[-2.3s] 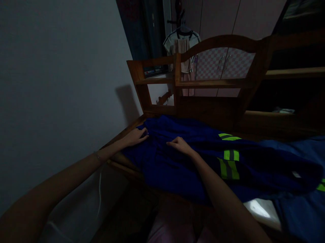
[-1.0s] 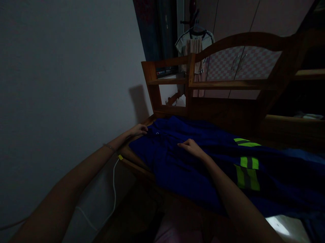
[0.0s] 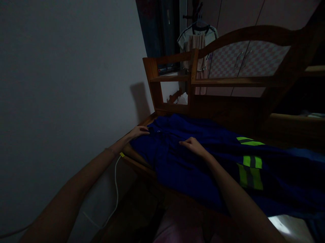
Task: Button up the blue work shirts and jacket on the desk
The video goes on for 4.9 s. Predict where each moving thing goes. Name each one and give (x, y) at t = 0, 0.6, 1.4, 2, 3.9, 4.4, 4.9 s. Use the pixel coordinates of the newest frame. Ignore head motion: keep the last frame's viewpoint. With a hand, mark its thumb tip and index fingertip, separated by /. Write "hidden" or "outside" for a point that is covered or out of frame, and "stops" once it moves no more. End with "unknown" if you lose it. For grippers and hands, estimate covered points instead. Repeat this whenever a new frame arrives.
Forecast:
dark blue jacket with reflective stripes: (218, 163) (218, 163) (209, 161) (203, 157) (194, 162) (135, 94) (139, 129)
right hand: (180, 142)/(190, 148) (180, 142)/(190, 147) (153, 129)/(149, 127) (153, 131)/(151, 131) (244, 153)/(237, 146) outside (159, 121)/(158, 113)

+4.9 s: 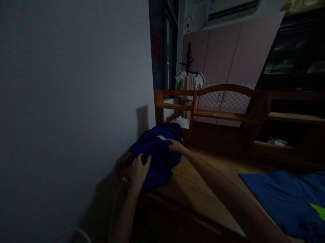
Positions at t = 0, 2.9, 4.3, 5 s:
dark blue jacket with reflective stripes: (155, 152) (166, 153) stops
lighter blue work shirt: (292, 201) (280, 154) (273, 214) (287, 216)
left hand: (151, 160)/(144, 155) (236, 163)/(238, 157) (225, 224)/(221, 210) (217, 211)/(211, 205)

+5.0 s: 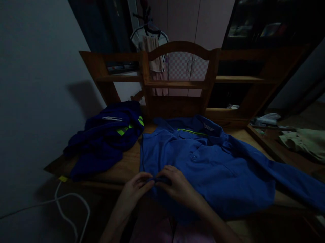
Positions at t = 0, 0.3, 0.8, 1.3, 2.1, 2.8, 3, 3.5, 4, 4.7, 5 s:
left hand: (153, 182)/(152, 178) (158, 188)/(158, 178) (160, 183)/(164, 182) (162, 189)/(167, 190) (160, 184)/(164, 180) (160, 188)/(161, 182) (159, 190)/(162, 182) (143, 174)/(145, 170) (153, 175)/(150, 172) (176, 179)/(176, 178) (176, 182)/(177, 179)
right hand: (157, 184)/(156, 179) (159, 177)/(159, 174) (164, 183)/(164, 178) (169, 200)/(167, 191) (171, 181)/(168, 181) (171, 188)/(165, 185) (172, 193)/(164, 186) (173, 197)/(167, 195) (183, 174)/(176, 164) (180, 180)/(180, 176) (180, 185)/(180, 178)

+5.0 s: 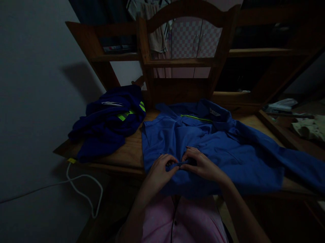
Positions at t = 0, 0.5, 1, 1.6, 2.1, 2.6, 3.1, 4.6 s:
right hand: (183, 168)/(183, 162) (186, 160)/(182, 160) (184, 165)/(182, 164) (184, 161)/(182, 160) (184, 164)/(183, 162) (187, 162)/(183, 159) (187, 162)/(184, 160) (187, 159)/(186, 158)

